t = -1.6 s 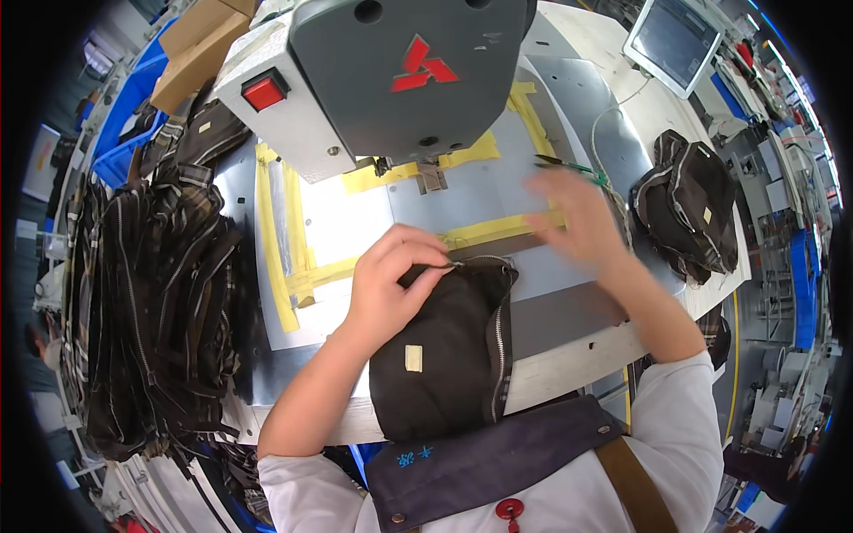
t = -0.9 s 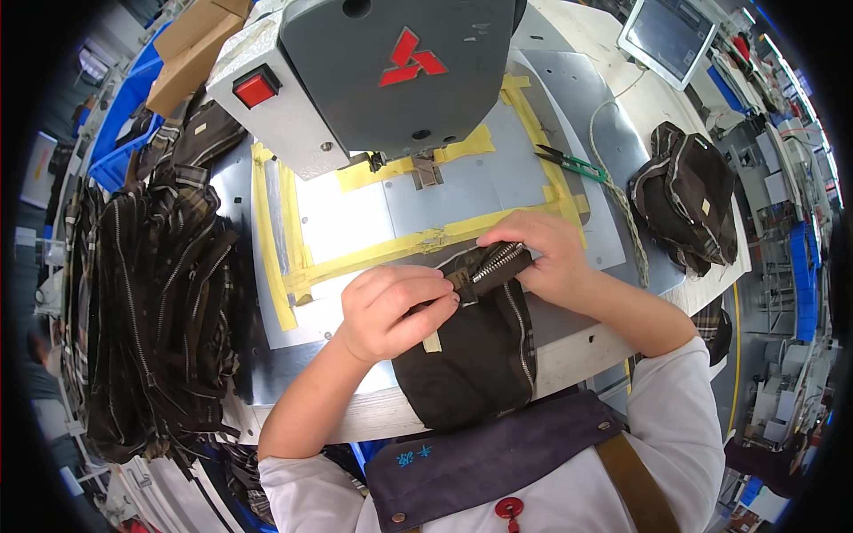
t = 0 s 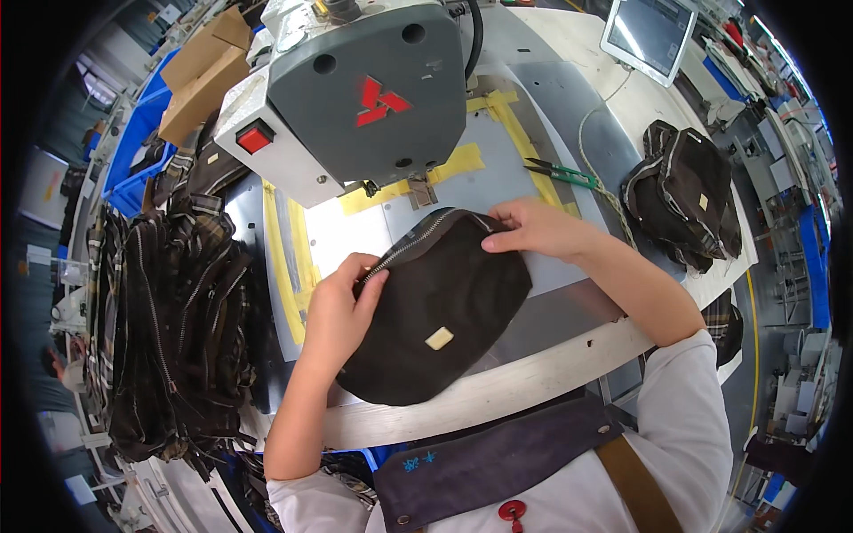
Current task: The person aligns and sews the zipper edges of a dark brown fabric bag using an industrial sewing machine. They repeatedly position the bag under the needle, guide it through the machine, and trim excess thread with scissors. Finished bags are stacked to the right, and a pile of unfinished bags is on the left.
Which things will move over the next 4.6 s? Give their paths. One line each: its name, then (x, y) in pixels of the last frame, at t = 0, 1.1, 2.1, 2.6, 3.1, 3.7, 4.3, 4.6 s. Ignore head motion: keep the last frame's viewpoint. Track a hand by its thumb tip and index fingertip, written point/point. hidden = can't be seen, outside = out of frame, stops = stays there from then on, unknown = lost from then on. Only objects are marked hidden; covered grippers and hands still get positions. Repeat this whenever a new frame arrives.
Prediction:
dark brown zippered bag with cream label: (435, 306) (469, 325) stops
left hand: (395, 289)/(383, 271) (428, 247)/(424, 245) (418, 243)/(415, 243) (425, 246)/(417, 236) (436, 273)/(439, 265) (424, 265)/(420, 252) (428, 259)/(425, 249) (436, 256)/(425, 252)
right hand: (482, 249)/(477, 238) (445, 237)/(441, 233) (452, 259)/(448, 251) (448, 252)/(448, 248) (449, 248)/(452, 244) (448, 251)/(451, 247) (442, 256)/(443, 248) (446, 249)/(450, 238)

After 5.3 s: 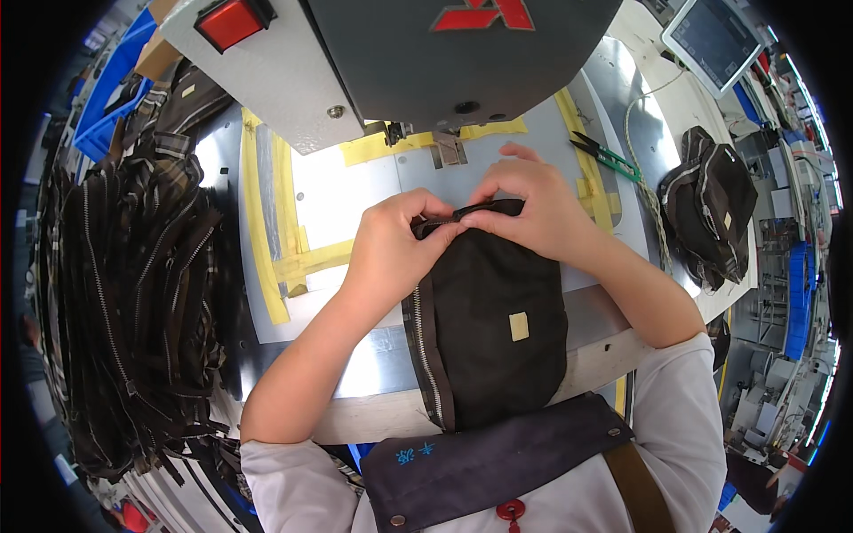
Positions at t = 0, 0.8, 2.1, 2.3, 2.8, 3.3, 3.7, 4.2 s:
dark brown zippered bag with cream label: (485, 320) (482, 318) (486, 309) (485, 302) (486, 275) stops
left hand: (457, 227)/(444, 218) (462, 233)/(445, 229) (449, 215)/(440, 213) (429, 191)/(421, 193) (428, 155)/(421, 157) (421, 181)/(445, 161) (417, 184)/(445, 163) (420, 188)/(446, 163)
right hand: (473, 223)/(485, 210) (470, 217)/(476, 209) (468, 201)/(472, 193) (459, 185)/(470, 178) (464, 148)/(470, 145) (461, 151)/(466, 145) (464, 153)/(469, 152) (461, 149)/(470, 138)

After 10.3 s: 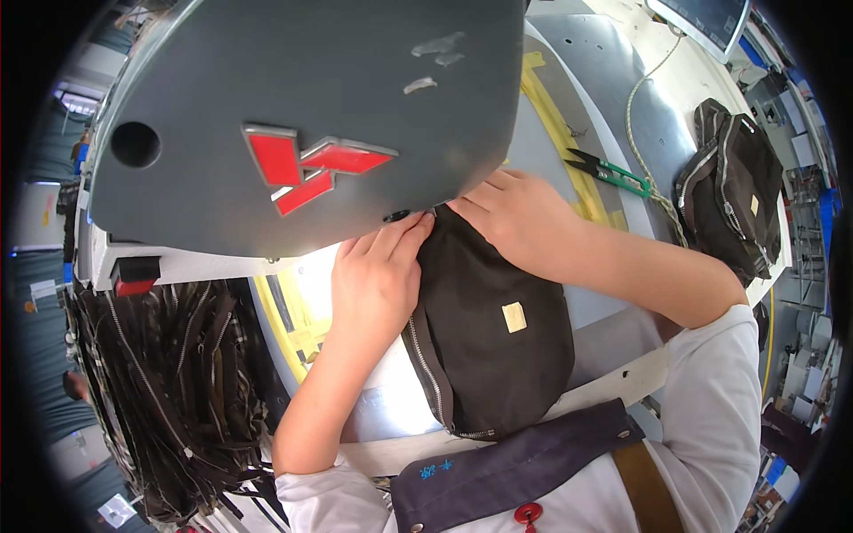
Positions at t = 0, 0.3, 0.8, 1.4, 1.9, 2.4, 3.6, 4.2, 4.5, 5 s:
dark brown zippered bag with cream label: (489, 322) (490, 323) (489, 320) (487, 311) (488, 313) (509, 376) (497, 379) (510, 387) (517, 392) (530, 407)
green thread snips: (610, 173) (610, 173) (610, 173) (610, 173) (610, 173) (610, 173) (480, 237) (509, 244) stops
left hand: (403, 251)/(425, 219) (404, 253)/(427, 222) (402, 248)/(424, 218) (399, 233)/(419, 206) (399, 237)/(420, 207) (454, 308)/(444, 276) (457, 314)/(450, 310) (462, 320)/(457, 313) (458, 329)/(454, 329) (453, 336)/(462, 331)
right hand: (478, 218)/(467, 199) (479, 219)/(469, 204) (475, 213)/(465, 197) (474, 200)/(458, 181) (476, 202)/(457, 181) (495, 299)/(478, 297) (488, 250)/(493, 229) (509, 318)/(499, 300) (521, 335)/(509, 336) (534, 361)/(527, 332)

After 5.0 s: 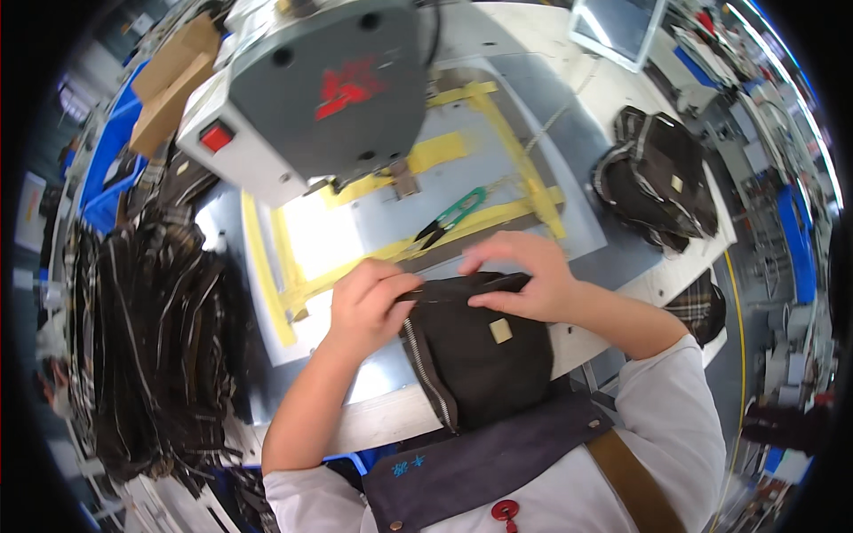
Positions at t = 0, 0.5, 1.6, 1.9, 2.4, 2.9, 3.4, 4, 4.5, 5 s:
dark brown zippered bag with cream label: (477, 346) (667, 140) (664, 179) stops
green thread snips: (450, 219) (450, 219) (448, 222) (504, 162) (537, 175) stops
dark brown bag with plaid panel: hidden hidden (73, 363) (73, 363) (32, 292) (407, 251) (401, 312) (446, 325) (466, 308) (428, 338)
left hand: (406, 295)/(412, 278) (423, 285)/(427, 250) (181, 378)/(169, 370) (57, 348)/(50, 335) unknown
right hand: (475, 303)/(464, 274) (688, 134)/(680, 131) (487, 211)/(468, 200) (538, 172)/(525, 158) (548, 190)/(537, 172) (452, 219)/(432, 215) (428, 317)/(398, 262) (416, 293)/(429, 283) (430, 269)/(433, 262) (398, 244)/(399, 243)

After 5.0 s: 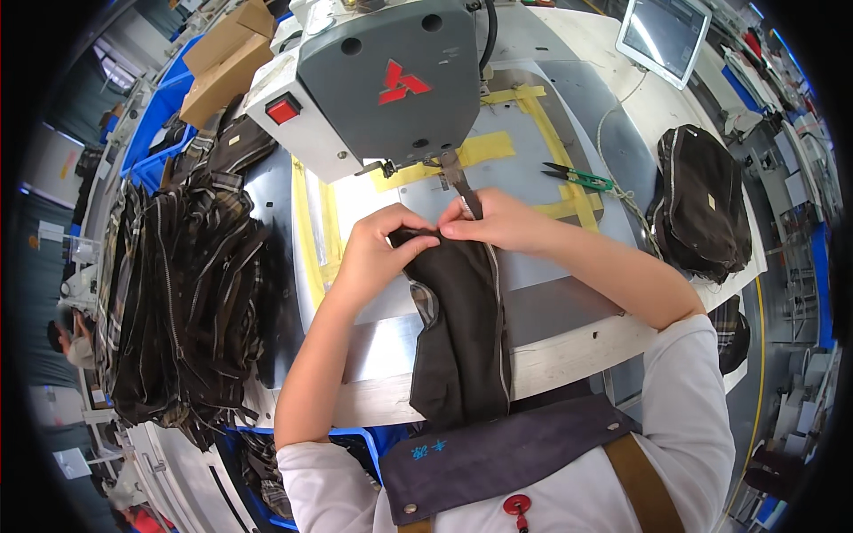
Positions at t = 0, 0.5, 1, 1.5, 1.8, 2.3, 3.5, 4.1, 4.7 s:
left hand: (425, 240)/(419, 229) (431, 247)/(430, 240) (435, 264)/(427, 253) (440, 271)/(430, 259) (439, 269)/(432, 257) (441, 253)/(437, 251) (432, 249)/(429, 237) (441, 252)/(437, 243) (434, 250)/(430, 243)
right hand: (444, 230)/(444, 230) (449, 236)/(448, 232) (451, 260)/(446, 254) (451, 261)/(445, 258) (458, 268)/(453, 257) (449, 241)/(452, 239) (461, 245)/(450, 236) (446, 234)/(452, 238) (450, 235)/(456, 234)

